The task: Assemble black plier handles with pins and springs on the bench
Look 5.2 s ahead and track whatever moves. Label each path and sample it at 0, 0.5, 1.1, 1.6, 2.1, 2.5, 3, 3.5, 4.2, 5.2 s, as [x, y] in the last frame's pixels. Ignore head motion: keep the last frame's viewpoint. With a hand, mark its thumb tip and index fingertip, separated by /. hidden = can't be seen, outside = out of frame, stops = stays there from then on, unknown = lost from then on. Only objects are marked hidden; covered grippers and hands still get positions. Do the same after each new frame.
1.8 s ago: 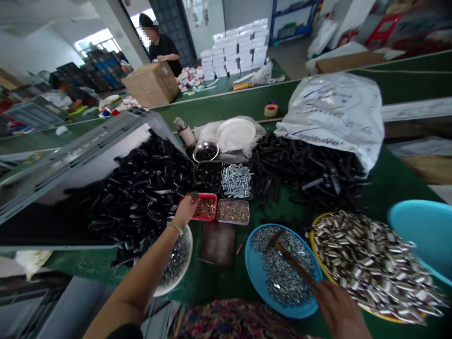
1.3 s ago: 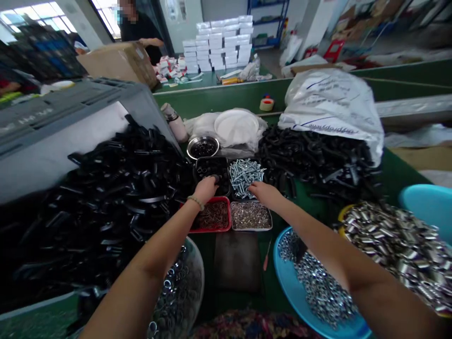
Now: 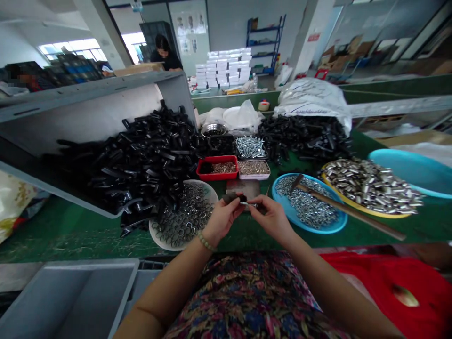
silver threaded pin: [249, 203] [246, 211] [244, 220] [240, 207] [244, 200] [271, 199] [308, 198] [263, 192] [231, 189] [250, 197]
small black cap: [242, 200] [244, 209] [246, 222] [238, 214] [246, 208] [274, 206] [311, 205] [268, 201] [240, 192] [258, 202]
left hand: [241, 199]/[240, 194] [247, 227]/[242, 209] [244, 222]/[247, 216] [240, 217]/[239, 210] [213, 189]/[213, 190] [260, 200]/[256, 189] [290, 196]/[292, 197] [260, 188]/[259, 186] [217, 192]/[228, 189] [247, 194]/[248, 191]
right hand: [250, 205]/[249, 203] [242, 225]/[236, 220] [248, 208]/[247, 217] [241, 215]/[241, 206] [250, 211]/[244, 208] [268, 207]/[259, 197] [313, 207]/[312, 201] [271, 204]/[266, 198] [241, 194]/[239, 192] [259, 202]/[255, 201]

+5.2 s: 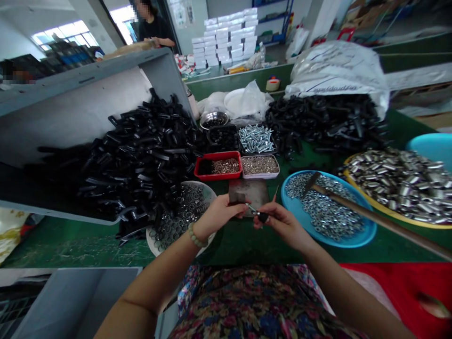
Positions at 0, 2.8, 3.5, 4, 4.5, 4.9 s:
silver threaded pin: [253, 210] hidden [242, 212] hidden hidden hidden
small black cap: [263, 218] [253, 229] [247, 216] hidden hidden hidden
black plier handle: hidden [234, 223] [232, 212] [244, 195] stops
left hand: [249, 208]/[250, 202] [251, 240]/[250, 226] [245, 220]/[239, 199] [245, 205]/[249, 190] [244, 204]/[246, 187] [245, 204]/[245, 190]
right hand: [263, 219]/[259, 215] [256, 229]/[247, 215] [244, 218]/[248, 211] [228, 164]/[228, 165] [230, 161]/[228, 160] [250, 186]/[249, 188]

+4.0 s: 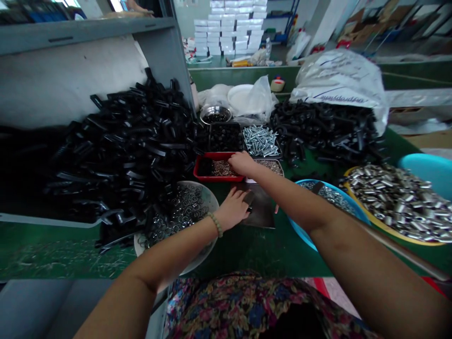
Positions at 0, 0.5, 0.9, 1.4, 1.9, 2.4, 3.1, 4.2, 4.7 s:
wooden-handled hammer: [378, 233] [378, 233] [378, 233] [378, 233] [381, 234] [272, 191] [282, 197] [384, 246] [384, 246]
black plier handle: [248, 201] [248, 203] [250, 202] [250, 201] [255, 202] [254, 201] [252, 202] [257, 206] [250, 213]
left hand: [248, 211]/[253, 196] [247, 211]/[250, 192] [248, 211]/[248, 195] [251, 211]/[249, 192] [254, 212]/[252, 192] [253, 211]/[252, 193] [252, 211]/[254, 193] [271, 202]/[259, 188] [261, 195]/[253, 187]
right hand: [231, 165]/[231, 166] [236, 163]/[233, 161] [255, 192]/[253, 194] [259, 197]/[255, 192] [321, 203]/[319, 196] [275, 203]/[272, 198] [279, 204]/[276, 199] [369, 190]/[368, 185] [284, 200]/[278, 194]

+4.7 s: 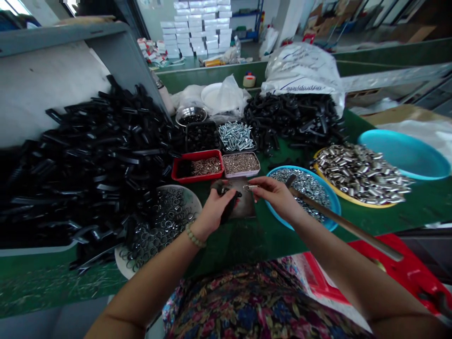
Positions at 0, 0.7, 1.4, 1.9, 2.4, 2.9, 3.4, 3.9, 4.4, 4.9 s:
black plier handle: [227, 207] [226, 194] [227, 194] [229, 225] [216, 236] [215, 220] [219, 209] stops
shiny metal sleeve: [251, 187] [240, 192] [222, 172] [229, 190] [232, 198] [222, 200] [230, 204] stops
black plier handle with curved jaw: hidden hidden hidden [252, 205] [269, 230] [235, 203] [224, 194] stops
left hand: [232, 187]/[227, 182] [239, 199]/[234, 183] [227, 180]/[224, 183] [233, 193]/[231, 197] [233, 206]/[222, 212] [223, 202]/[222, 193] [206, 170]/[208, 172] [204, 162]/[206, 164] [202, 161]/[200, 162] [217, 189]/[220, 189]
right hand: [252, 189]/[249, 184] [246, 195]/[241, 194] [267, 150]/[265, 151] [246, 178]/[245, 186] [231, 190]/[240, 206] [230, 167]/[224, 181] [214, 164]/[214, 166] [215, 164]/[214, 165] [210, 162]/[209, 161] [240, 190]/[240, 191]

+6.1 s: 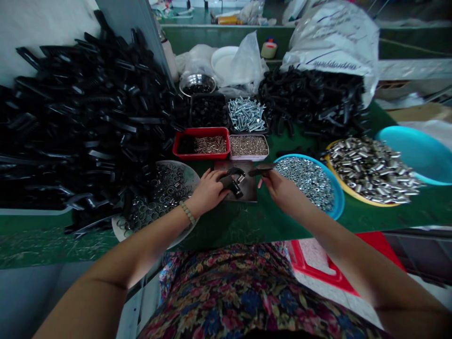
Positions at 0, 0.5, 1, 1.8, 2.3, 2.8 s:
wooden-handled hammer: [263, 170] [235, 172] [273, 155] [328, 205] stops
black plier handle: [229, 188] [227, 187] [231, 179] [226, 189] [227, 188] hidden
shiny metal sleeve: [236, 186] [234, 186] [238, 174] stops
black plier handle with curved jaw: [230, 172] [225, 177] [241, 193] stops
left hand: [228, 192]/[232, 179] [228, 191]/[228, 171] [233, 184]/[231, 188] [249, 135]/[248, 137] [237, 171]/[236, 171] [235, 180]/[232, 181]
right hand: [269, 180]/[264, 176] [248, 180]/[246, 179] [268, 156]/[268, 152] [250, 166]/[247, 167] [245, 170]/[244, 171] [245, 169]/[244, 169]

